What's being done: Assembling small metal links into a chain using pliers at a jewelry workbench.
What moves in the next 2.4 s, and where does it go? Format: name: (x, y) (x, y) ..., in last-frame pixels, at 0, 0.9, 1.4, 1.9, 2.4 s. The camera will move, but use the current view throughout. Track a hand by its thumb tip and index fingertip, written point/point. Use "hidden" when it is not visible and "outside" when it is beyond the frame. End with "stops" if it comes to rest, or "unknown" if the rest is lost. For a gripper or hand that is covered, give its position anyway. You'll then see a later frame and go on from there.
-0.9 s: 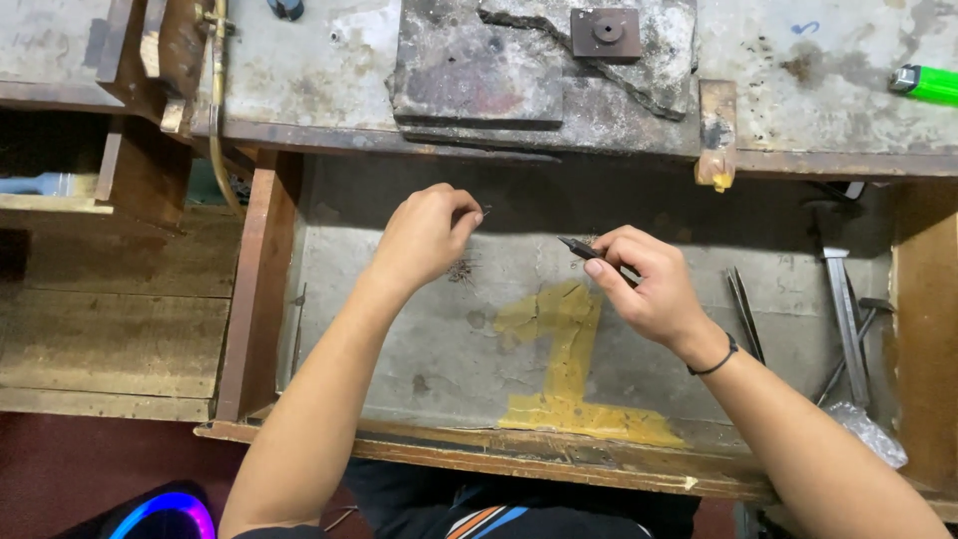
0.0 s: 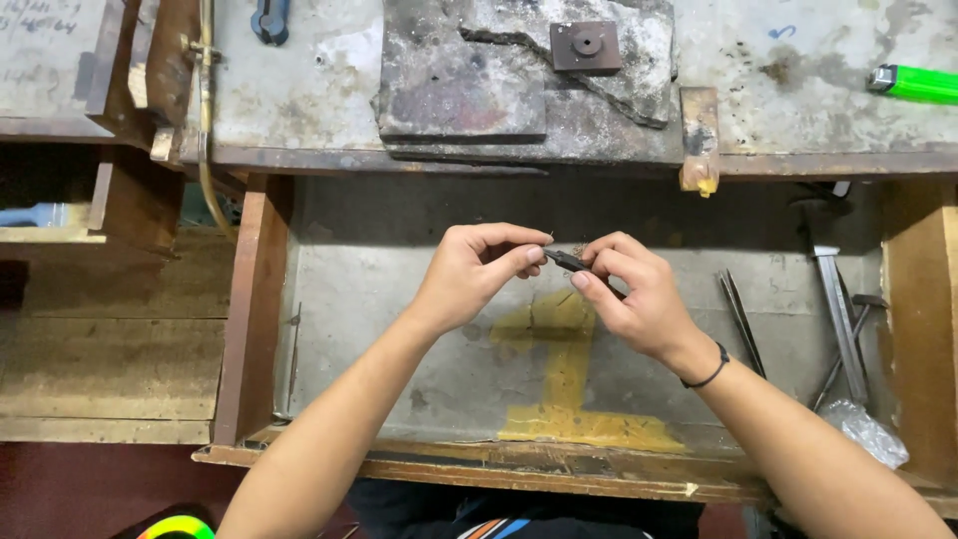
small black pliers: (581, 268) (583, 260) (588, 254) stops
right hand: (577, 272)/(601, 293) (580, 264)/(607, 291) (586, 260)/(609, 285) stops

